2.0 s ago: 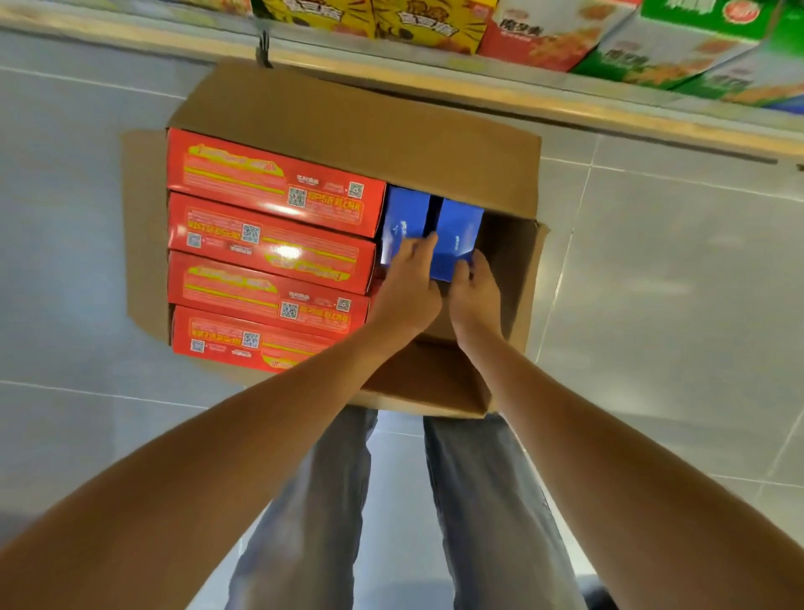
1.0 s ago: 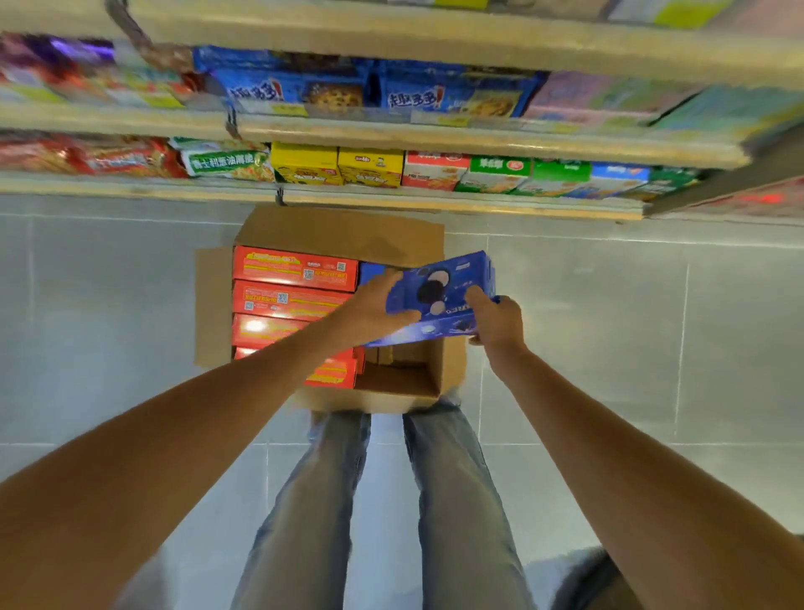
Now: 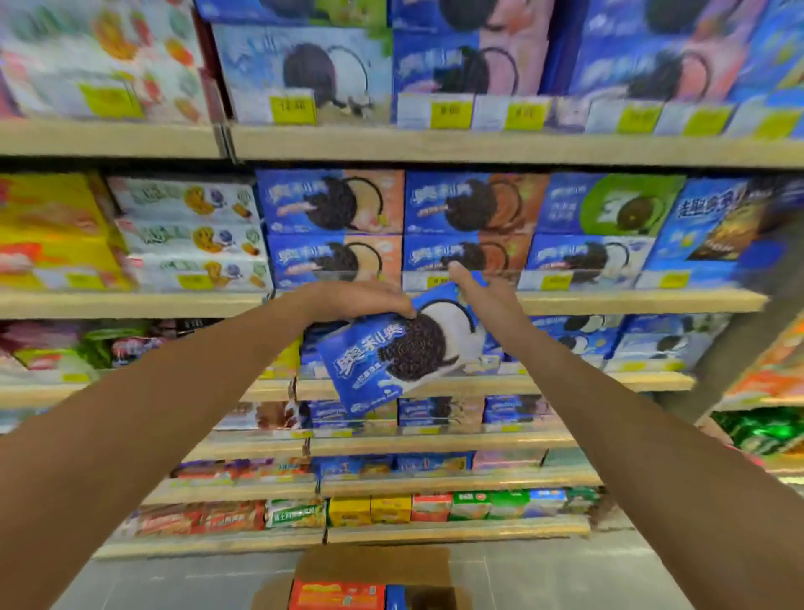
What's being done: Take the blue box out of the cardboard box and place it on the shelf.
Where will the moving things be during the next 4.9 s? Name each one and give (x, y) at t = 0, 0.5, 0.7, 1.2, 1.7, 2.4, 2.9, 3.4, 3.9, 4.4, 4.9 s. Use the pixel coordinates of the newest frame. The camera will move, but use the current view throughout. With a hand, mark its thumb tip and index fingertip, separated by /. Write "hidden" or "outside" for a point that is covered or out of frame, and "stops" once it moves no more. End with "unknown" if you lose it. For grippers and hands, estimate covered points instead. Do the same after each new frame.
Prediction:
blue Oreo box: (408, 346) (464, 125) (470, 62) (490, 27) (476, 34) (474, 30) (465, 65) (467, 77) (468, 69) (476, 67) (476, 67)
left hand: (425, 317)/(407, 321) (413, 86)/(390, 73) (420, 46)/(398, 26) (439, 28)/outside (436, 38)/outside (439, 19)/(417, 5) (414, 44)/outside (375, 30)/outside (402, 54)/(388, 15) (368, 226)/(371, 215) (377, 496)/(379, 496)
right hand: (449, 262)/(466, 306) (547, 38)/(545, 92) outside/(562, 31) outside/(581, 2) (481, 37)/outside (485, 23)/outside (476, 54)/(481, 26) (481, 77)/(478, 19) (466, 56)/(473, 11) (427, 208)/(423, 217) (422, 488)/(424, 496)

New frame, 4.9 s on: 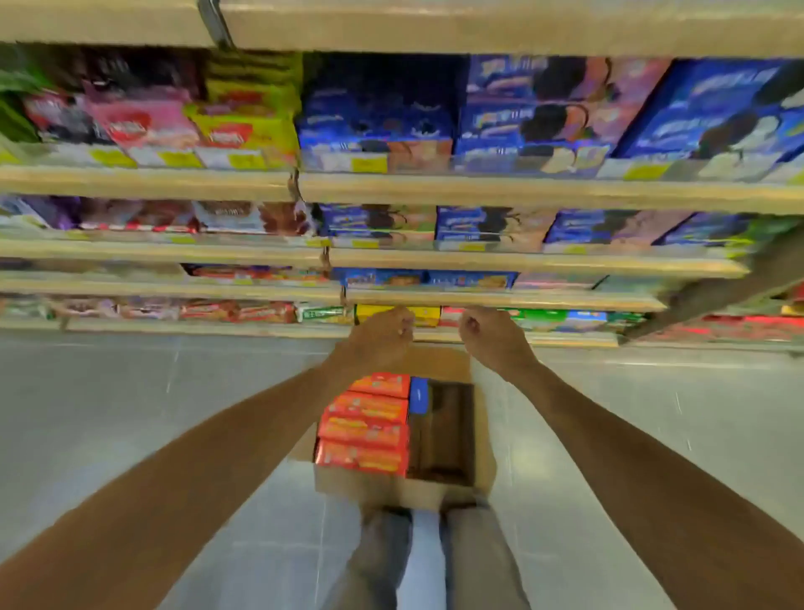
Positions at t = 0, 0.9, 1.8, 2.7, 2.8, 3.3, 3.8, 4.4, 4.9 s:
blue Oreo box: (420, 395) (419, 391) (441, 399) (440, 345) (441, 318) outside hidden hidden hidden
left hand: (409, 329)/(411, 328) (426, 421)/(418, 402) (432, 420)/(434, 416) (419, 326)/(417, 322) (422, 308)/(420, 295) (471, 73)/outside unknown
right hand: (465, 324)/(466, 334) (430, 406)/(424, 410) (442, 406)/(455, 403) (469, 330)/(469, 338) (477, 302)/(475, 311) outside unknown

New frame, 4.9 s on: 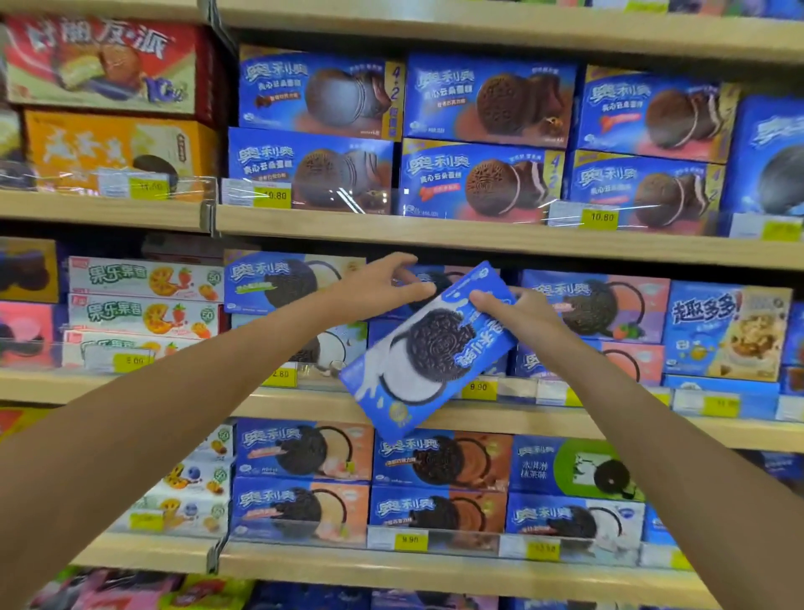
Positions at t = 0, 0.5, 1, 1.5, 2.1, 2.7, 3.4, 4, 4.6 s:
blue Oreo box: (430, 350) (421, 323) (420, 288) (442, 304) (441, 298) (440, 294) (436, 294) (435, 294) (428, 293)
left hand: (433, 285)/(419, 259) (407, 262)/(398, 268) (367, 279)/(370, 277) (379, 299)/(371, 290) (384, 295)/(376, 279) (363, 302)/(369, 283) (256, 272)/(232, 257) (247, 272)/(247, 260) (248, 294)/(245, 279)
right hand: (470, 293)/(478, 305) (497, 253)/(479, 273) (482, 301)/(463, 315) (505, 271)/(518, 289) (494, 285)/(517, 279) (493, 310)/(514, 284) (389, 302)/(402, 261) (392, 306)/(403, 256) (384, 307)/(383, 285)

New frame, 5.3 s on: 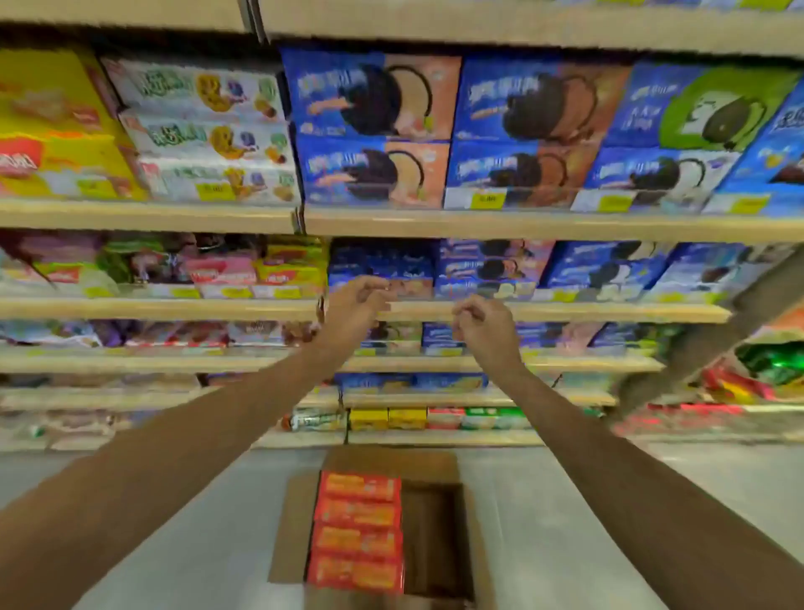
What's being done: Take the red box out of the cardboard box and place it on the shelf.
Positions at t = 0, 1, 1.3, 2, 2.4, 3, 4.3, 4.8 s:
open cardboard box: (387, 528) (387, 528) (393, 522) (392, 522) (392, 526) (377, 544) outside outside
left hand: (382, 292)/(390, 291) (333, 563)/(318, 563) (308, 547)/(311, 552) (316, 546)/(316, 541) (310, 554)/(318, 549) (281, 579)/(285, 577) outside outside
right hand: (460, 312)/(450, 322) (445, 571)/(457, 558) (454, 563)/(468, 543) (466, 557)/(469, 549) (473, 560)/(468, 554) (473, 552)/(468, 547) (76, 476)/(90, 466) outside

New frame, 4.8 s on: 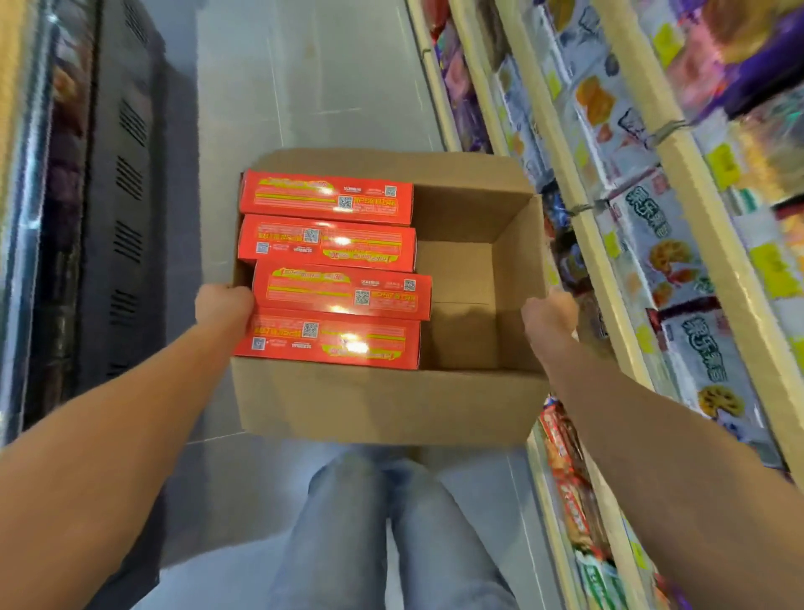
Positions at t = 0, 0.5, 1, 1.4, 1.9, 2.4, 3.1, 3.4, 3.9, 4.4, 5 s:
open cardboard box: (392, 296) (356, 188) (330, 93) (314, 26) outside outside (355, 55) (370, 90) (379, 127) (385, 138) (382, 144)
left hand: (247, 287)/(249, 296) (219, 158)/(218, 168) (187, 22)/(191, 36) outside outside outside outside outside (359, 14)/(362, 22) (360, 28)/(362, 36) (361, 18)/(365, 23)
right hand: (539, 305)/(547, 295) (472, 144)/(483, 147) (426, 25)/(434, 34) outside outside outside (353, 19)/(358, 32) (363, 70)/(369, 79) (378, 116)/(380, 122) (384, 126)/(387, 132) (371, 85)/(379, 97)

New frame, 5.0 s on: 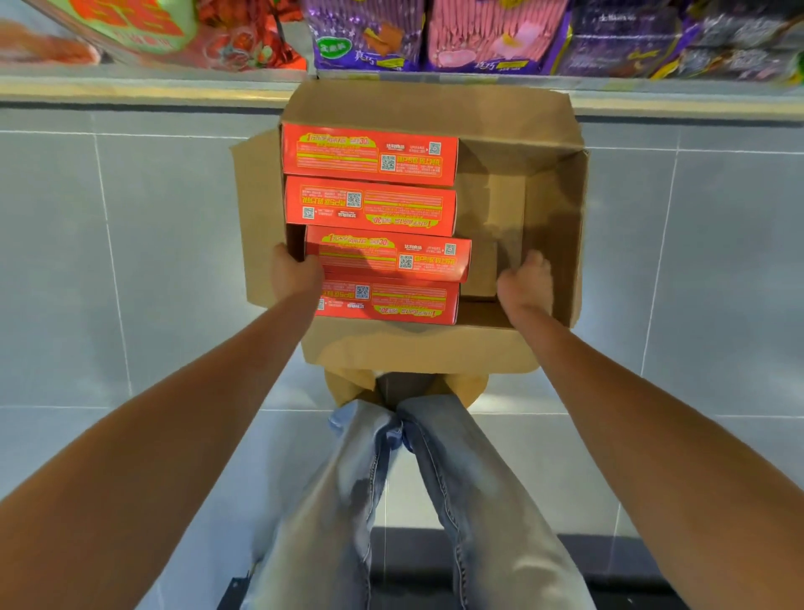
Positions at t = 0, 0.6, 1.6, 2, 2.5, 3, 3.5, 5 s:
left hand: (312, 256)/(308, 246) (314, 255)/(327, 249) unknown
right hand: (512, 270)/(524, 253) (451, 257)/(448, 256) unknown

